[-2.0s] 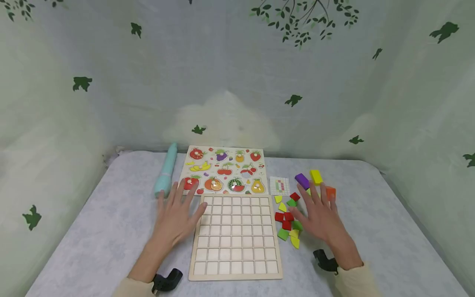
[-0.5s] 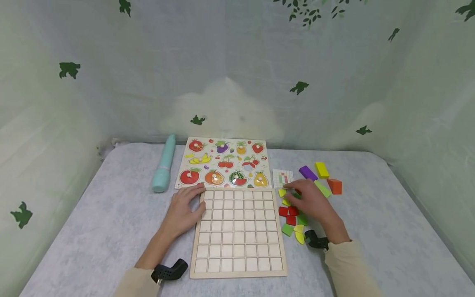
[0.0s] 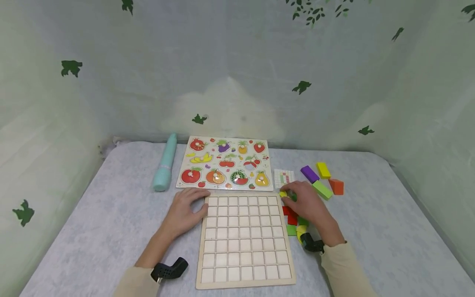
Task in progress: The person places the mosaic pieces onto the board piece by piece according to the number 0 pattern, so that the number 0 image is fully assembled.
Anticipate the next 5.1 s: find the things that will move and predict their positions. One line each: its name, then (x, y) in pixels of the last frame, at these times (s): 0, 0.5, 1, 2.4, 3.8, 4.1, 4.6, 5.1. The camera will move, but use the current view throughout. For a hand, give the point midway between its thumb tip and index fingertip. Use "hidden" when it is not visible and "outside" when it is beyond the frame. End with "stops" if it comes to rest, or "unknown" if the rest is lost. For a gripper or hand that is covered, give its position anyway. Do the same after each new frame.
yellow quarter-circle tile: (283, 194) (283, 193) (284, 191) (233, 209) stops
left hand: (202, 199) (204, 199) (205, 197) (216, 212) unknown
right hand: (274, 196) (275, 194) (276, 192) (227, 211) (265, 196) (279, 196) (269, 199) (276, 194)

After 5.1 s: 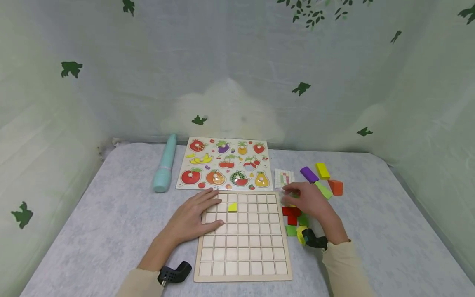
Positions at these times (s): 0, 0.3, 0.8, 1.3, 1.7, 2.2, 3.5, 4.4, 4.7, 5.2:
red square tile: hidden hidden (300, 193) (288, 191) (263, 195) (243, 206) stops
yellow quarter-circle tile: (292, 205) (292, 205) (292, 205) (292, 205) (292, 205) (292, 205) hidden (289, 201) (290, 198) (281, 197)
right hand: (276, 195) (286, 198) (293, 193) (280, 193) (255, 198) (236, 207) (278, 200) (281, 201) (280, 199) (272, 197)

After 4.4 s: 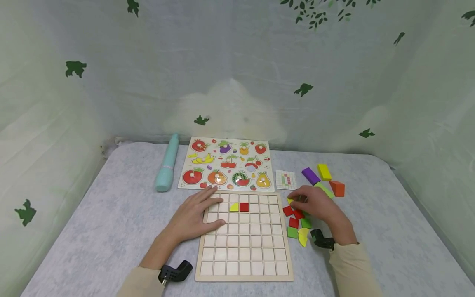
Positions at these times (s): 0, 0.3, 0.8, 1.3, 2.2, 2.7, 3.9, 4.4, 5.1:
yellow quarter-circle tile: (290, 201) (291, 199) (283, 197) (264, 205) (254, 208) stops
red square tile: (288, 211) (288, 211) (288, 211) (288, 211) (288, 211) (288, 211) (287, 209) (278, 209) (256, 218)
right hand: (282, 202) (281, 200) (273, 198) (255, 207) (256, 203) (280, 200) (279, 212) (270, 210) (250, 222)

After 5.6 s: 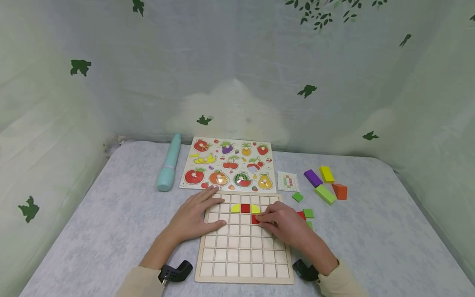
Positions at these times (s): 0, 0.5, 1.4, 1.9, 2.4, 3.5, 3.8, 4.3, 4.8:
red square tile: (301, 214) (301, 214) (299, 214) (295, 213) (273, 219) (257, 228) stops
right hand: (251, 223) (265, 215) (289, 216) (286, 214) (264, 221) (251, 235) (250, 236) (266, 224) (282, 222)

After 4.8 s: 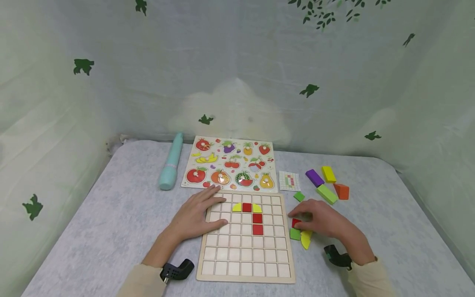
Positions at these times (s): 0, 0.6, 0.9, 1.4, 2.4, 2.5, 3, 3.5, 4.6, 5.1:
red square tile: (296, 223) (295, 218) (292, 216) (278, 222) (258, 242) stops
yellow quarter-circle tile: (306, 243) (306, 243) (306, 243) (306, 243) (306, 243) (306, 243) (306, 243) (306, 243) (305, 222) (303, 218)
yellow quarter-circle tile: (306, 234) (306, 234) (306, 234) hidden hidden hidden hidden hidden (302, 228) (296, 223)
right hand: (284, 222) (286, 220) (284, 218) (268, 224) (251, 244) (251, 245) (271, 229) (284, 225) (295, 223) (292, 219)

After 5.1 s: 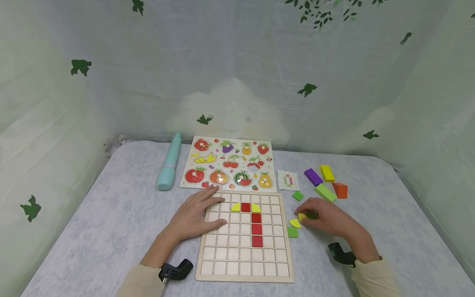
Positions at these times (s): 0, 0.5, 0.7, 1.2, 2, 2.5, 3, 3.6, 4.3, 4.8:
yellow quarter-circle tile: (302, 217) (301, 215) (293, 216) (265, 231) (258, 241) (258, 246) (256, 253) stops
right hand: (290, 219) (291, 218) (284, 219) (259, 233) (251, 245) (248, 248) (246, 256) (268, 231) (291, 214) (297, 210)

